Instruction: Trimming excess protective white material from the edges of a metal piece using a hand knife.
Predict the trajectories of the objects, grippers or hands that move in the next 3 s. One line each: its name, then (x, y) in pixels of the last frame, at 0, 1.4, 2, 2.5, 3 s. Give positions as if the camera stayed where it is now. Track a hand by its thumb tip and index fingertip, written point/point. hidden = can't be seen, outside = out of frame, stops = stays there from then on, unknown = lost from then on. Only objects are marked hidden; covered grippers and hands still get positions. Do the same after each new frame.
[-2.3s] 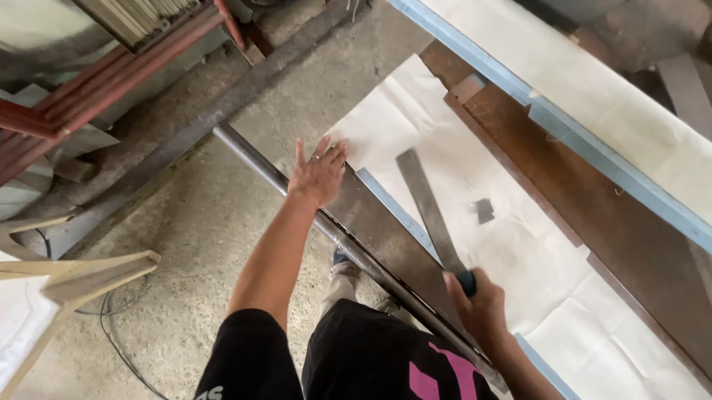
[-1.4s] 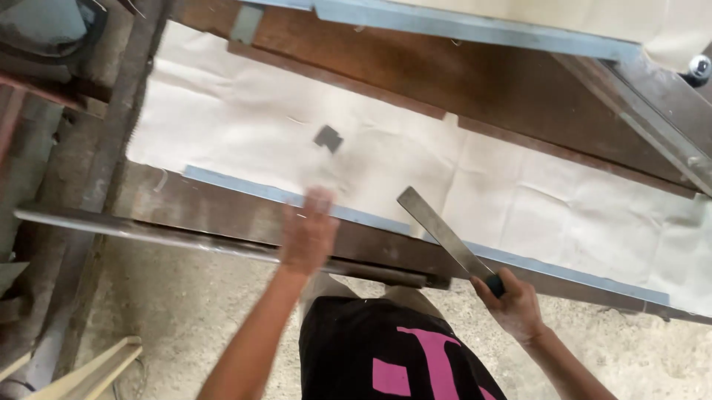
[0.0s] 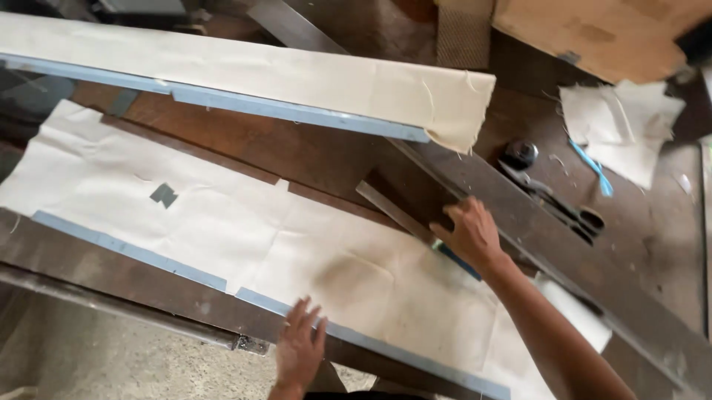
blue-handled metal blade tool: (421, 230) hidden hidden (415, 243) (415, 243)
folded cream cloth-covered metal panel: (239, 78) (215, 109) (297, 166) (309, 240) (287, 324)
left hand: (324, 322)/(315, 308) (288, 154)/(279, 176) (320, 212)/(339, 212) (269, 224)/(286, 219) (268, 347)/(279, 328)
right hand: (434, 226)/(448, 212) (394, 202)/(407, 168) (412, 234)/(414, 222) unknown

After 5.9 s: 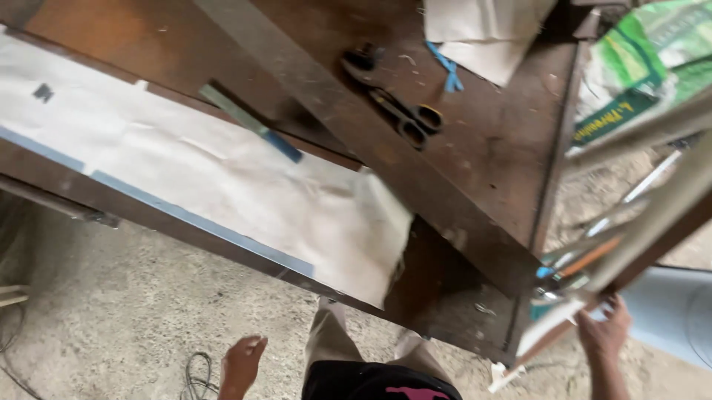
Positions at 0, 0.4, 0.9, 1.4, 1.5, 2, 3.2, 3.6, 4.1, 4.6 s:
blue-handled metal blade tool: (251, 122) (251, 122) (268, 130) (377, 78) (434, 82) (488, 121) stops
notched blue metal sheet with white cloth: (172, 167) (172, 167) (172, 167) (172, 167) (172, 167) (173, 169) (145, 139) (145, 139) (154, 159) (212, 194)
folded cream cloth-covered metal panel: (651, 233) (652, 207) stops
small gray metal scrap: (43, 92) (43, 92) (43, 92) (43, 92) (43, 92) (43, 92) (43, 92) (75, 115) (114, 16) (114, 16)
left hand: (264, 343)/(259, 343) (199, 262)/(200, 267) unknown
right hand: (577, 310)/(609, 294) (560, 263)/(562, 257) (299, 165)/(305, 163) (408, 144)/(424, 140) (455, 138)/(465, 141) (439, 217)/(445, 214) (282, 262)/(288, 225) (320, 274)/(326, 245) (282, 277)/(297, 242) (340, 251)/(362, 240)

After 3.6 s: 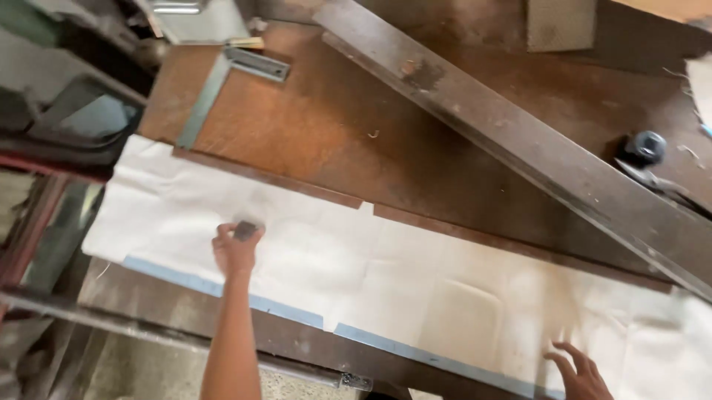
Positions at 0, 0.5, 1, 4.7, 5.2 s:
notched blue metal sheet with white cloth: (389, 278) (396, 304) (348, 276) (395, 309) (395, 309)
long dark steel bar: (545, 156) (545, 156) (545, 156) (524, 248) (508, 249)
small gray metal scrap: (245, 230) (268, 116) stops
left hand: (259, 231)/(235, 228) (304, 176)/(283, 177) (278, 307)/(281, 315) (463, 219)/(485, 180) (463, 232)/(489, 187)
right hand: (541, 391)/(544, 355) outside/(538, 369) (632, 397)/(655, 381) outside unknown

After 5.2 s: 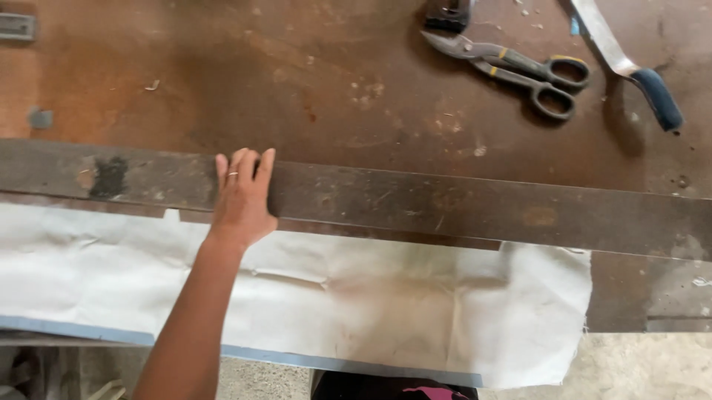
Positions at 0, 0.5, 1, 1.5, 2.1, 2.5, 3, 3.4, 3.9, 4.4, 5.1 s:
notched blue metal sheet with white cloth: (250, 294) (250, 294) (220, 291) (267, 323) (288, 326) (302, 325) (342, 323) (347, 265) (343, 258) (346, 272) (346, 268)
long dark steel bar: (345, 200) (357, 185) (357, 185) (357, 185) (357, 185) (357, 185) (357, 185) hidden hidden hidden hidden
left hand: (263, 208)/(270, 153) (270, 246)/(254, 212) (219, 347)/(224, 329) (235, 350)/(238, 344) (147, 334)/(150, 313) (119, 325)/(127, 321) (148, 253)/(152, 241) (206, 185)/(204, 189) (238, 142)/(225, 170) (227, 157)/(222, 196) (231, 160)/(227, 194)

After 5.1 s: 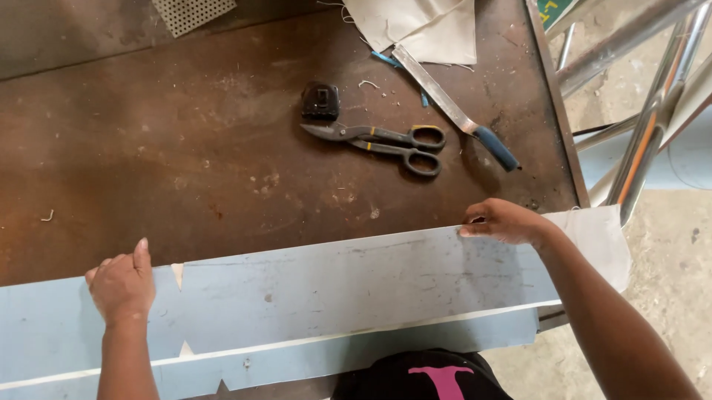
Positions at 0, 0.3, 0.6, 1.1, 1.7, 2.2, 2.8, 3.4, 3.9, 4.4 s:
blue-handled metal blade tool: (454, 111) (454, 111) (454, 111) (454, 111) (454, 111) (454, 111) (449, 88) (552, 141) (565, 145) (563, 111)
notched blue metal sheet with white cloth: (273, 317) (270, 317) (271, 320) (286, 321) (377, 301) (382, 280) (376, 287) (398, 258) (393, 254) (383, 255)
left hand: (139, 242)/(138, 279) (136, 241)/(134, 280) (133, 244)/(130, 284) (337, 277)/(321, 264) (523, 266)/(468, 236) (531, 234)/(475, 207) (545, 218)/(471, 220) (523, 190)/(470, 201) (485, 187)/(456, 195) (481, 187)/(455, 195)
right hand: (459, 234)/(468, 236) (459, 234)/(468, 236) (458, 238)/(462, 236) (514, 133)/(520, 127) (572, 226)/(552, 212) (565, 193)/(563, 186) (463, 118)/(466, 118) (588, 153)/(599, 155) (612, 149)/(612, 153) (593, 122)/(612, 130)

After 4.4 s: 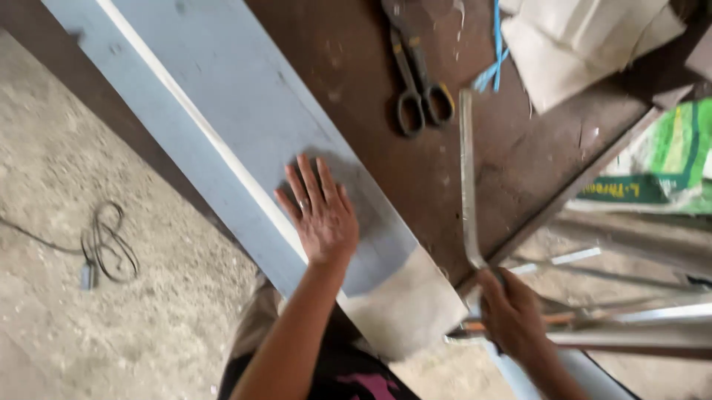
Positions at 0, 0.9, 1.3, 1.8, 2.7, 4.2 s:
blue-handled metal blade tool: (471, 222) (358, 105) (318, 81) outside (379, 33) (388, 168)
notched blue metal sheet with white cloth: (222, 117) (194, 80) (187, 58) (154, 21) (178, 37) (166, 40)
left hand: (344, 184)/(320, 158) (327, 165)/(303, 138) (253, 86)/outside (249, 62)/outside (259, 78)/outside (371, 225)/(314, 141)
right hand: (485, 273)/(487, 299) (384, 133)/(394, 173) (352, 119)/(367, 146) (295, 17)/(316, 51) (387, 45)/(390, 79) (421, 185)/(434, 213)

